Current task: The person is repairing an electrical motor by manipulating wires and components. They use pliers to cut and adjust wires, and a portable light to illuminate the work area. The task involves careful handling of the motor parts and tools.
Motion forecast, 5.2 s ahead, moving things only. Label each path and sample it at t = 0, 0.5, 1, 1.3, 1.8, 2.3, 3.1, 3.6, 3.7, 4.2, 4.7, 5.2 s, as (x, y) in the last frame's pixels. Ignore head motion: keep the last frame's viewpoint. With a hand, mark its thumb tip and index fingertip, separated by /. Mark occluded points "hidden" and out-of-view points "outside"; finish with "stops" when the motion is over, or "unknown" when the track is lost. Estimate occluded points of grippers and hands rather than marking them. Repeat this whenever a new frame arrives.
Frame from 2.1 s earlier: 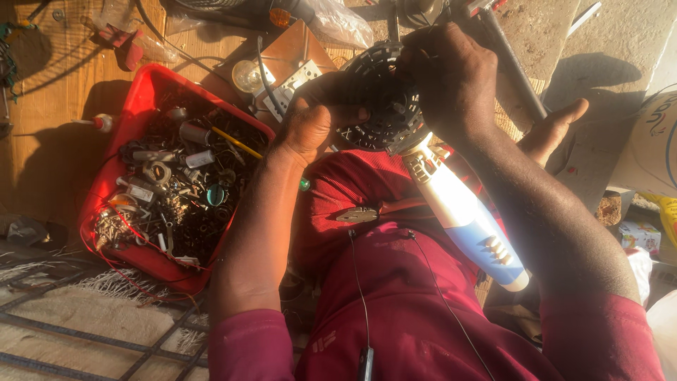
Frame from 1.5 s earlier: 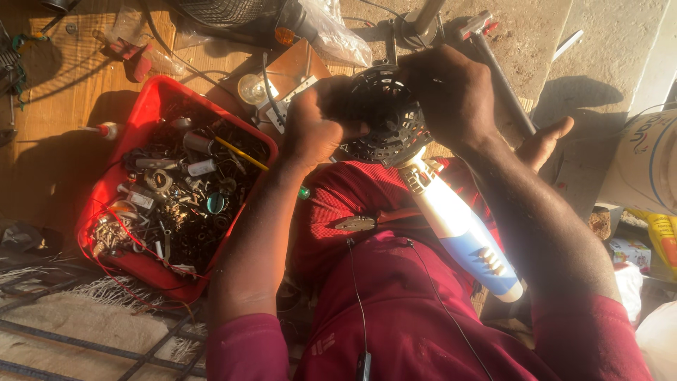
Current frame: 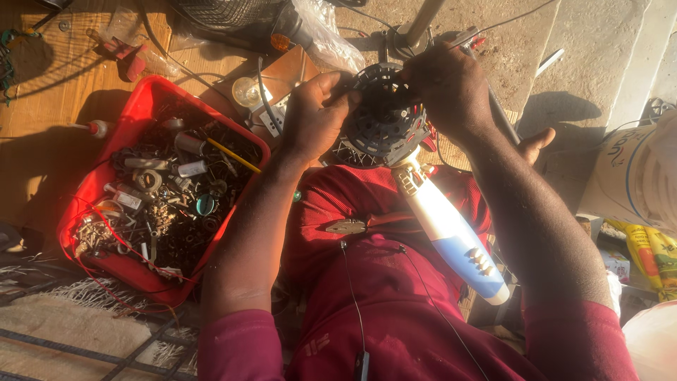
long thin wire: (508, 21) (498, 17) (482, 11) (473, 11) (474, 13) (490, 17) outside outside outside outside outside outside
left hand: (358, 95)/(362, 87) (351, 88)/(357, 82) (348, 92)/(347, 72) (359, 110)/(353, 68) (351, 101)/(350, 74) (364, 98)/(359, 90) (359, 105)/(357, 87) (360, 100)/(355, 85) (358, 99)/(354, 85) (359, 94)/(351, 82) (366, 90)/(355, 90) (360, 85)/(351, 91)
right hand: (411, 74)/(411, 72) (409, 69)/(410, 69) (409, 62)/(412, 58) (410, 61)/(413, 59) (402, 73)/(404, 69) (400, 70)/(395, 70) (404, 63)/(398, 55) (410, 60)/(404, 58) (406, 64)/(401, 57) (404, 71)/(402, 61) (401, 69)/(395, 55) (381, 70)/(379, 66)

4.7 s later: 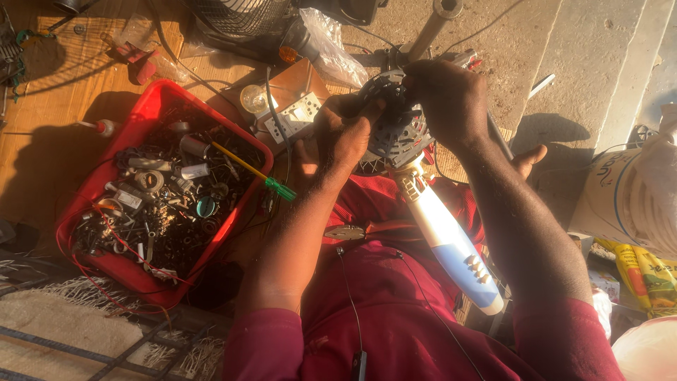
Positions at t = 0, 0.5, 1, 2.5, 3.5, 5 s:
fan motor with white and blue stem: (398, 131) (396, 131) (395, 137) (388, 134) (389, 115) (377, 116)
long thin wire: (492, 23) (535, 14) hidden (364, 82) (505, 70) (383, 191)
left hand: (379, 102)/(367, 101) (374, 97)/(364, 103) (376, 96)/(363, 101) (376, 76)/(365, 83) (368, 82)/(355, 94) (348, 81)/(337, 94)
right hand: (414, 85)/(409, 71) (396, 84)/(394, 81) (379, 93)/(386, 85) (383, 98)/(376, 100) (427, 72)/(424, 62) (374, 81)/(367, 78)

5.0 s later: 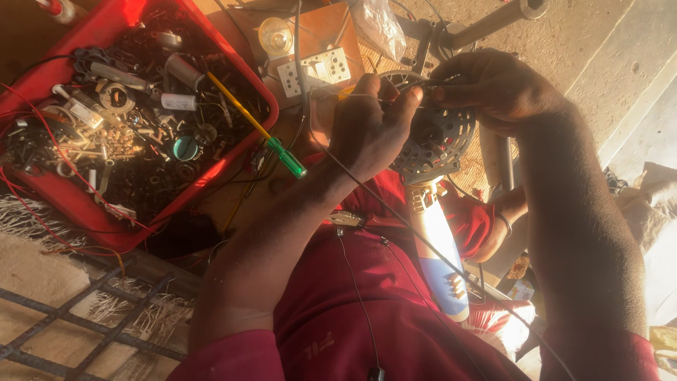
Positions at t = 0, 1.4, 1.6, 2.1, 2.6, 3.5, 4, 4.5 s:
fan motor with white and blue stem: (429, 140) (429, 138) (425, 137) (437, 134) (440, 141) (443, 136) outside outside
long thin wire: (407, 225) (394, 235) (355, 202) (381, 238) (372, 226) (382, 245) (447, 244) (642, 239)
left hand: (417, 92)/(393, 98) (423, 89)/(410, 75) (423, 92)/(411, 75) (425, 96)/(419, 81) (431, 106)/(426, 94) (429, 98)/(417, 80) unknown
right hand: (439, 97)/(429, 87) (435, 115)/(438, 100) (430, 107)/(431, 93) (452, 107)/(458, 98) (455, 117)/(461, 107) (422, 244)/(442, 208) (573, 175)/(646, 137) (533, 104)/(565, 75)

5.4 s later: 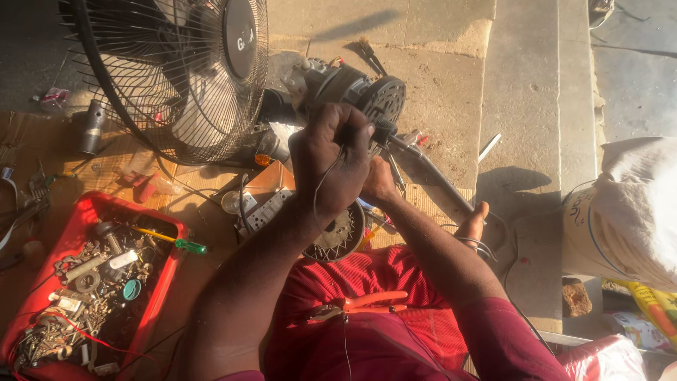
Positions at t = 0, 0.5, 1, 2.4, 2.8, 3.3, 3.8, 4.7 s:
fan motor with white and blue stem: (354, 97) (383, 106) hidden (389, 119) (384, 124) (379, 146) (387, 120) (394, 131)
long thin wire: (319, 190) (360, 262) (354, 188) (351, 277) (407, 304) (414, 314) (406, 324) (380, 310)
left hand: (366, 117)/(360, 124) (373, 102)/(366, 112) unknown
right hand: (345, 176)/(352, 173) (338, 284)/(333, 241) (490, 245)/(474, 223) (374, 166)/(394, 156) (391, 177)/(396, 159) (387, 187)/(390, 170) (380, 175)/(391, 155) (384, 202)/(384, 206)

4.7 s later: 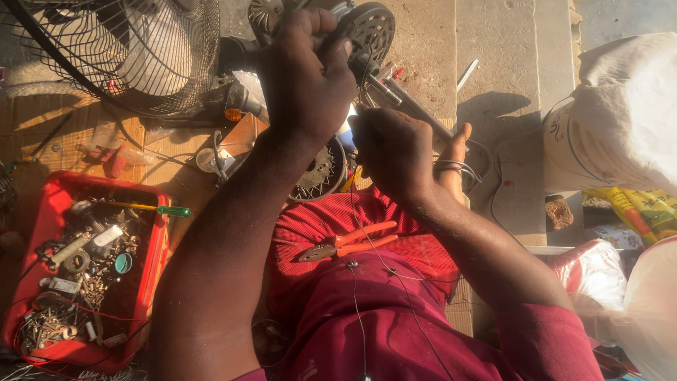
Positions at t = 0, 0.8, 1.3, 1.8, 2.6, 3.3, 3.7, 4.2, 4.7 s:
fan motor with white and blue stem: (354, 37) (354, 32) (358, 26) (341, 28) (349, 60) (331, 57) (341, 57) (343, 51) (355, 64)
long thin wire: (365, 235) (369, 235) (372, 225) (375, 218) (311, 290) (308, 283) (311, 272) (312, 274) (300, 276)
left hand: (342, 43)/(329, 24) (354, 41)/(343, 25) (358, 48)/(344, 31) (390, 105)/(358, 92) (354, 104)/(357, 116) (344, 100)/(354, 106) (347, 95)/(344, 101) (344, 95)/(338, 101) (346, 122)/(348, 99)
right hand: (355, 122)/(356, 128) (353, 89)/(358, 63) (369, 74)/(373, 79) (366, 68)/(368, 65) (372, 83)/(361, 84) (354, 59)/(351, 42) (375, 62)/(365, 46) (373, 76)/(368, 43) (405, 102)/(408, 74)

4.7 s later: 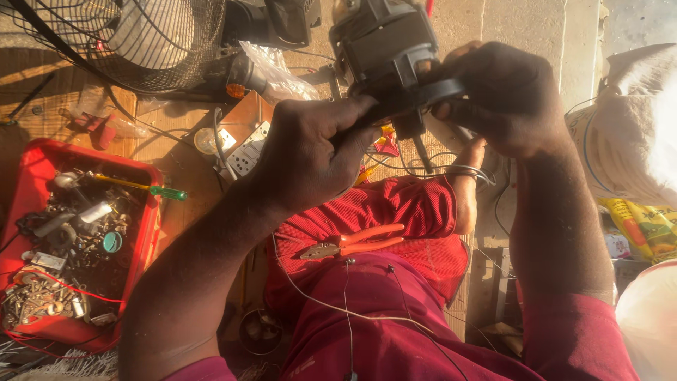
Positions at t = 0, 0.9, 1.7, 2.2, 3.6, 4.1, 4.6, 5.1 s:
fan motor with white and blue stem: (391, 66) (419, 66) (409, 71) (372, 84) (347, 66) (344, 34) (359, 20) (380, 19)
long thin wire: (312, 298) (324, 296) (340, 273) (353, 253) hidden (354, 267) (352, 272) (367, 278)
metal-handled hammer: (457, 129) (457, 129) (444, 118) (441, 115) (222, 219) (61, 248) stops
left hand: (376, 132)/(381, 106) (418, 135)/(413, 85) (401, 129)/(397, 119) (375, 152)/(368, 138) (388, 103)/(380, 70) (376, 85)/(365, 44) (386, 67)/(386, 40) (409, 65)/(404, 44)
right hand: (439, 112)/(447, 81) (452, 104)/(478, 73) (513, 87)/(509, 89) (463, 129)/(463, 125) (320, 191)/(311, 181) (330, 222)/(316, 216) (449, 137)/(448, 127) (419, 75)/(427, 70)

